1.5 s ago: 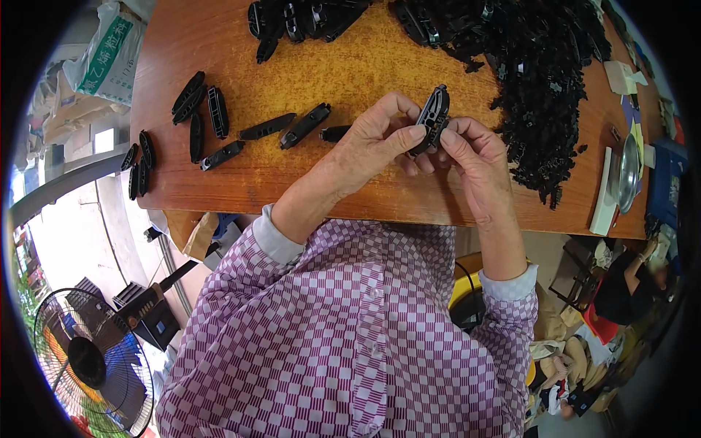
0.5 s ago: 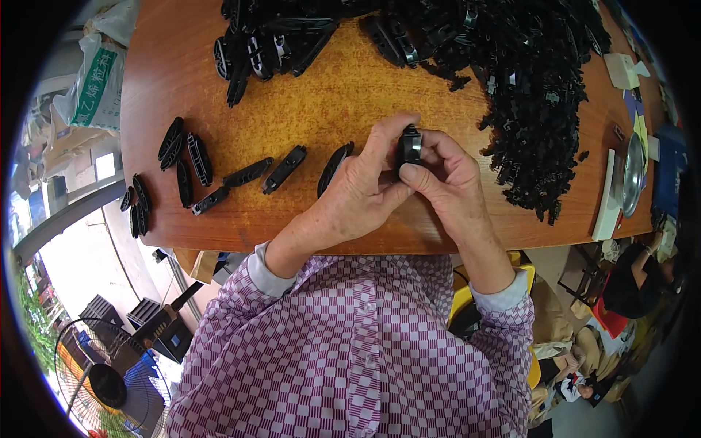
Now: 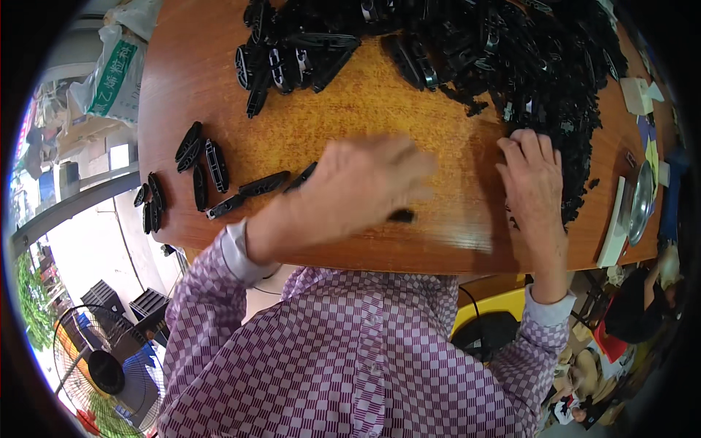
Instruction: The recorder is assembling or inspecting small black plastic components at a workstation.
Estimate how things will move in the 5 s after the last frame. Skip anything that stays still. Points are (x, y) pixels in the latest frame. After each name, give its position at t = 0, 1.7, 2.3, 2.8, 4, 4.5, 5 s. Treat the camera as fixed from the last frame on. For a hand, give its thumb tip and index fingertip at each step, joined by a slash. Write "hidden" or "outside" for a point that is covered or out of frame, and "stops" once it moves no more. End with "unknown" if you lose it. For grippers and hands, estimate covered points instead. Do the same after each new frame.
black oblong plastic shell: (423, 62) (416, 217) (405, 238) (406, 253) (337, 191) stops
black oblong plastic shell: (402, 61) (402, 61) (402, 61) (402, 61) (402, 61) (385, 76) (439, 191)
small black plastic insert: hidden (470, 191) (428, 237) hidden hidden hidden hidden
small black plastic insert: hidden (453, 167) (453, 167) (453, 167) (466, 154) (484, 149) (446, 217)
left hand: (419, 181)/(418, 167) (411, 189)/(424, 188) (412, 205)/(424, 205) (425, 222)/(430, 213) (406, 182)/(409, 166) (375, 88)/(370, 76) (427, 197)/(440, 184)
right hand: (503, 166)/(503, 142) (474, 201)/(472, 189) (444, 237)/(442, 233) (440, 240)/(432, 230) (477, 157)/(474, 146) (484, 163)/(485, 156) (461, 222)/(462, 215)

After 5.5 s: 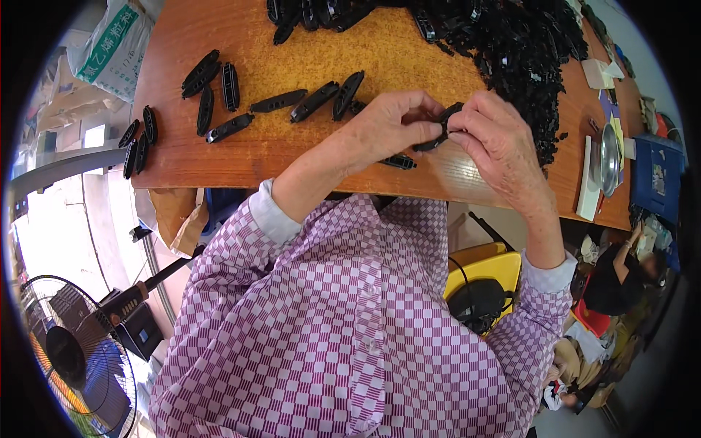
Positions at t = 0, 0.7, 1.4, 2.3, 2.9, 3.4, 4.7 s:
black oblong plastic shell: (438, 127) (446, 89) (446, 82) (445, 79) (443, 81) (382, 79) (382, 79)
black oblong plastic shell: (424, 24) (424, 24) (424, 24) (424, 24) (424, 24) (433, 36) (453, 127)
left hand: (438, 134)/(440, 119) (440, 118)/(435, 67) (445, 116)/(439, 68) (439, 110)/(440, 63) (439, 107)/(448, 66) (412, 37)/(437, 18) (443, 145)/(456, 107)
right hand: (461, 137)/(459, 129) (454, 101)/(457, 93) (452, 95)/(455, 91) (451, 95)/(453, 93) (443, 92)/(439, 81) (455, 58)/(460, 55) (477, 138)/(478, 132)

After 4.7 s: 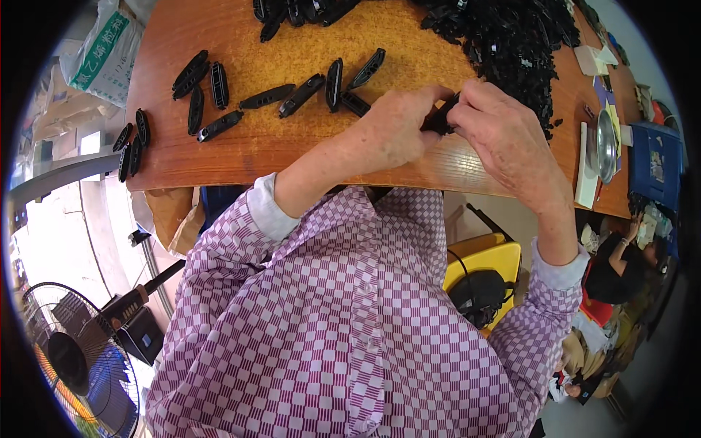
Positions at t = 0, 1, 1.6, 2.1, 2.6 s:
black oblong plastic shell: (441, 115) (441, 95) (439, 89) (436, 88) (449, 100)
left hand: (433, 134)/(445, 96) (434, 121)/(433, 75) (434, 115)/(432, 71) (434, 113)/(430, 70) (441, 125)/(451, 74)
right hand: (466, 125)/(467, 118) (450, 105)/(448, 103) (453, 95)/(450, 96) (447, 94)/(445, 95) (448, 106)/(442, 91)

